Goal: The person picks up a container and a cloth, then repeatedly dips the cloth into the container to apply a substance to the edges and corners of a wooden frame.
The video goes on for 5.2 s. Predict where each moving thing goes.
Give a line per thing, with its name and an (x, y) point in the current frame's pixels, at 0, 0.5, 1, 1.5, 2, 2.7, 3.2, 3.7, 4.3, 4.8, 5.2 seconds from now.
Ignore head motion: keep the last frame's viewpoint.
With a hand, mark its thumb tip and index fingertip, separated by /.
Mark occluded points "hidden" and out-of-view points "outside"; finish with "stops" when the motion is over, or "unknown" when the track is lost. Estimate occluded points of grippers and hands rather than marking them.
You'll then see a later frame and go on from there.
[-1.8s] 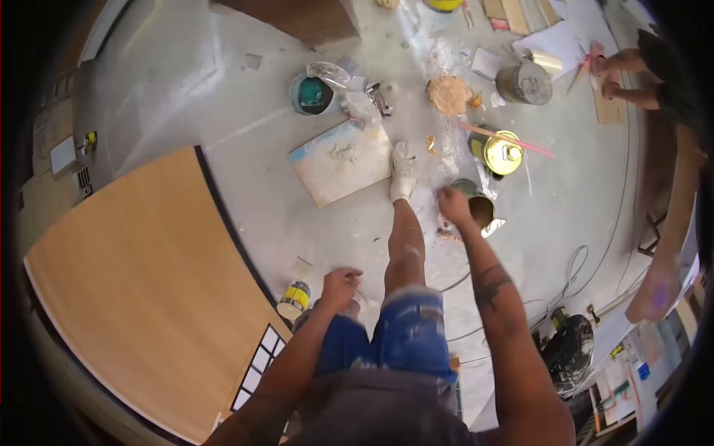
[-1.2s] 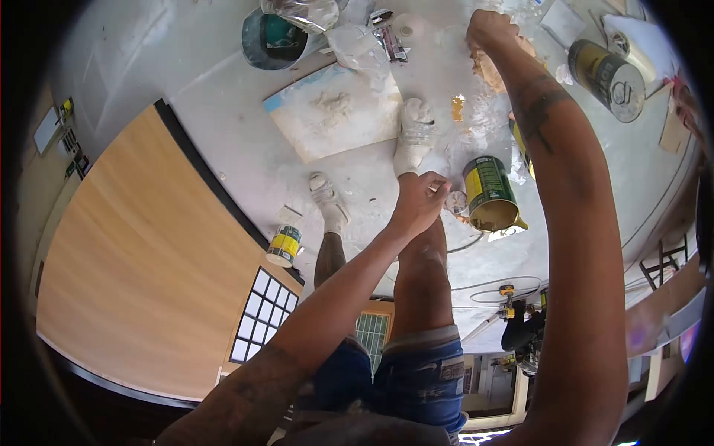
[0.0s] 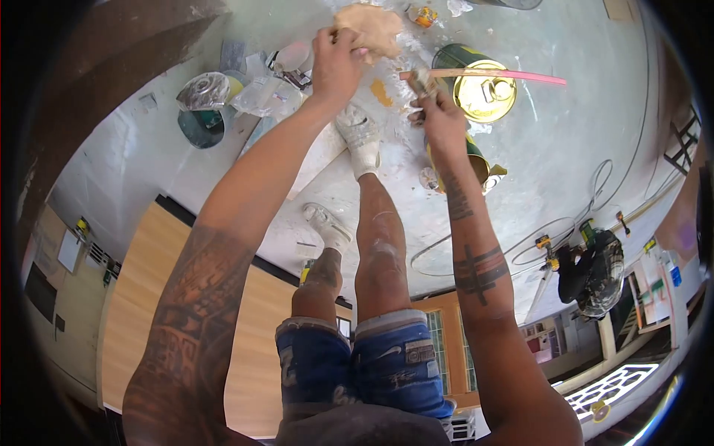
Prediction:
small stained rag: (421, 85) (411, 137) (403, 177) (407, 172) (394, 169) (386, 150) (395, 155) (404, 151) (413, 189) (406, 401) outside
crumpled peach-colored cover: (368, 30) (487, 95) stops
plastic tub of ochre paint: hidden (364, 38) (364, 38) (371, 36) (364, 50) (352, 51) (352, 51) (347, 50) (349, 97) (346, 391) outside
round plastic lid: hidden (365, 33) (365, 33) (363, 37) (357, 52) (315, 5) stops
left hand: (364, 50)/(357, 34) (491, 126)/(492, 103) (375, 62)/(382, 12) (362, 61)/(380, 18) (364, 74)/(374, 32) outside (317, 24)/(299, 4) (365, 72)/(339, 33) (363, 117)/(344, 75) (360, 385)/(341, 395) (382, 442)/outside
right hand: (422, 97)/(414, 91) (401, 189)/(395, 187) (406, 188)/(398, 183) (408, 184)/(401, 182) (396, 179)/(390, 179) (387, 158)/(380, 160) (397, 163)/(391, 164) (404, 147)/(404, 142) (405, 184)/(407, 181) (426, 400)/(409, 398) outside

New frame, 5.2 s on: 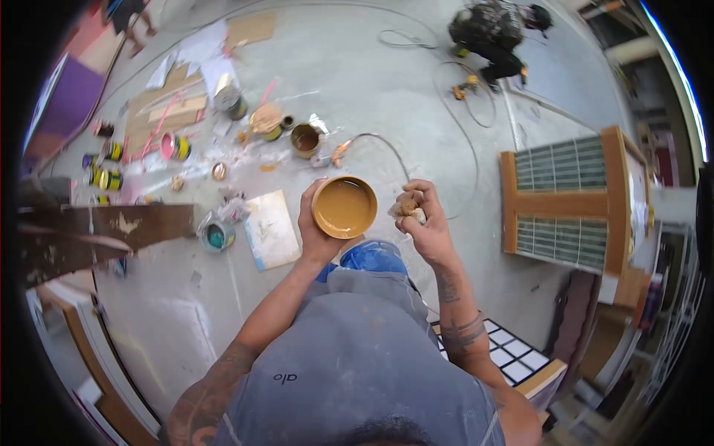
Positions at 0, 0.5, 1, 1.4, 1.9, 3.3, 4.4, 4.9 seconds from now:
small stained rag: (409, 207) (520, 263) (572, 276) (608, 243) (627, 207) (632, 209) (632, 142) (630, 149)
plastic tub of ochre paint: (344, 207) (486, 243) (552, 239) (590, 219) (613, 198) (621, 201) (616, 147) (610, 143)
left hand: (361, 225)/(325, 184) (485, 265)/(492, 225) (549, 253)/(560, 222) (586, 225)/(596, 203) (607, 202)/(616, 185) (617, 208)/(623, 188) (613, 152)/(615, 134) (607, 148)/(609, 131)
right hand: (401, 221)/(398, 200) (515, 264)/(518, 255) (573, 271)/(574, 267) (605, 242)/(608, 238) (624, 207)/(627, 200) (631, 208)/(631, 203) (630, 141)/(630, 138) (628, 147)/(627, 144)

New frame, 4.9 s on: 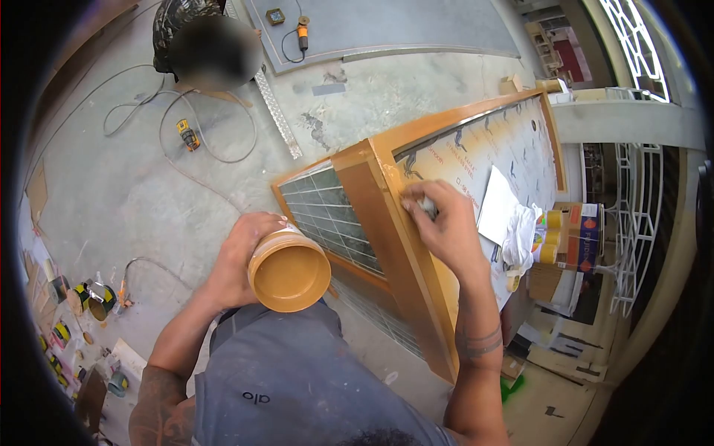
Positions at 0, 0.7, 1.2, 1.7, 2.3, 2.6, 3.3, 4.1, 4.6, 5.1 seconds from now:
small stained rag: (422, 204) (403, 167) (437, 261) (398, 159) (429, 260) (445, 302) (463, 292) (395, 175) (430, 267) (450, 327)
plastic tub of ochre paint: (289, 272) (296, 268) (297, 272) (294, 271) (300, 281) (319, 295) (314, 303) (281, 301) (301, 310) (326, 329)
left hand: (289, 283)/(285, 226) (296, 279)/(291, 223) (298, 281)/(293, 231) (296, 279)/(291, 227) (304, 290)/(297, 239) (328, 307)/(320, 259) (323, 315)/(306, 271) (293, 311)/(262, 268) (309, 319)/(286, 280) (337, 338)/(321, 303)
right hand: (412, 203)/(411, 191) (398, 171)/(395, 158) (440, 260)/(431, 252) (404, 165)/(393, 155) (438, 265)/(429, 258) (451, 307)/(446, 300) (470, 297)/(465, 291) (403, 175)/(390, 169) (440, 270)/(431, 265) (455, 336)/(452, 331)

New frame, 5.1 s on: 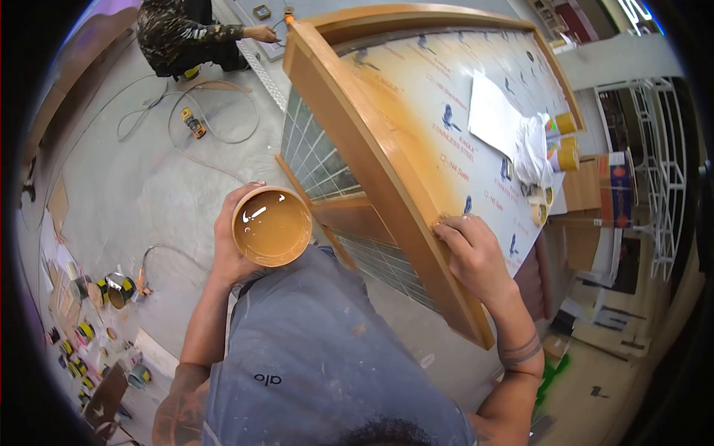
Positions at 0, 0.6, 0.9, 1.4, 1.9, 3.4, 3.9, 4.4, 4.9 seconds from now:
small stained rag: (441, 226) (509, 308) (506, 313) (221, 108) (223, 82) (304, 71) (305, 70) (307, 83) (307, 93)
plastic tub of ochre paint: (271, 226) (255, 229) (210, 185) (151, 113) (137, 87) outside (293, 1) stops
left hand: (290, 244)/(261, 189) (281, 254)/(249, 209) (243, 204)/(216, 177) (166, 124)/(150, 95) (150, 93)/(139, 77) (254, 17)/outside (283, 21)/(303, 4) (278, 23)/(297, 5) (285, 22)/(303, 5)
right hand: (453, 244)/(441, 228) (514, 321)/(513, 310) (500, 309)/(507, 302) (232, 123)/(216, 106) (227, 87)/(220, 76) (302, 62)/(308, 63) (303, 64)/(309, 65) (304, 76)/(309, 76) (301, 84)/(306, 84)

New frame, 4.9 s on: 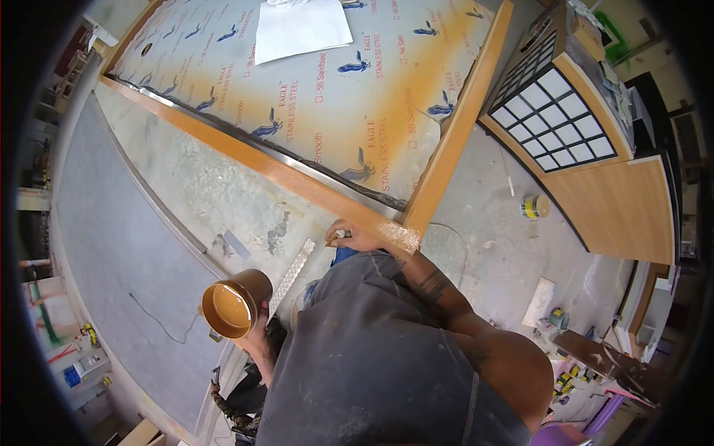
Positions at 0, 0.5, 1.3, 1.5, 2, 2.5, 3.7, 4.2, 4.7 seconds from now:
small stained rag: (338, 235) (344, 231) (356, 239) (397, 262) (519, 100) (495, 38) (523, 94) (500, 336) (499, 375)
plastic tub of ochre paint: (232, 307) (233, 314) (243, 314) (260, 320) (273, 314) (310, 310) (350, 314) (402, 319) (497, 307)
left hand: (261, 304)/(227, 297) (262, 309)/(233, 303) (274, 313)/(243, 299) (290, 324)/(258, 305) (303, 309)/(263, 306) (332, 297)/(289, 312) (371, 301)/(336, 311) (413, 326)/(376, 301) (485, 320)/(482, 288)
right hand: (332, 246)/(327, 241) (337, 241)/(332, 235) (351, 249)/(347, 241) (393, 265)/(390, 258) (511, 98)/(510, 90) (489, 37)/(487, 32) (527, 98)/(516, 92) (498, 326)/(499, 329) (502, 368)/(501, 369)

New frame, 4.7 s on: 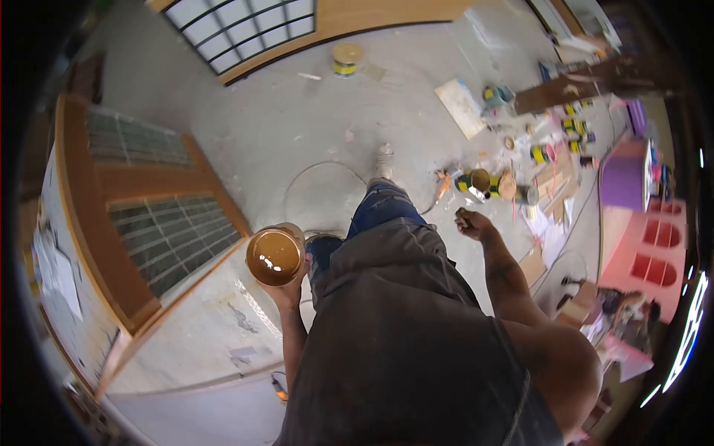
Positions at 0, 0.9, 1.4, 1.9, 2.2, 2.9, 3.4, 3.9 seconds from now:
small stained rag: (463, 219) (511, 224) hidden hidden hidden hidden hidden (519, 121)
plastic tub of ochre paint: (276, 255) (500, 90) (500, 123) (489, 153) stops
small can of dark stain: hidden (490, 199) (490, 199) (490, 199) (490, 202) (492, 201) (519, 197) (534, 113)
left hand: (308, 256)/(267, 242) (487, 113)/(485, 80) (486, 128)/(497, 120) (477, 156)/(489, 152) (474, 155)/(484, 150) (456, 120)/(459, 114) (510, 142)/(520, 144) (521, 110)/(543, 128)
right hand: (459, 209)/(458, 212) (510, 219)/(508, 217) (492, 217)/(488, 217) (491, 196)/(494, 205) (489, 201)/(492, 209) (488, 196)/(494, 207) (515, 193)/(522, 204) (516, 108)/(525, 127)

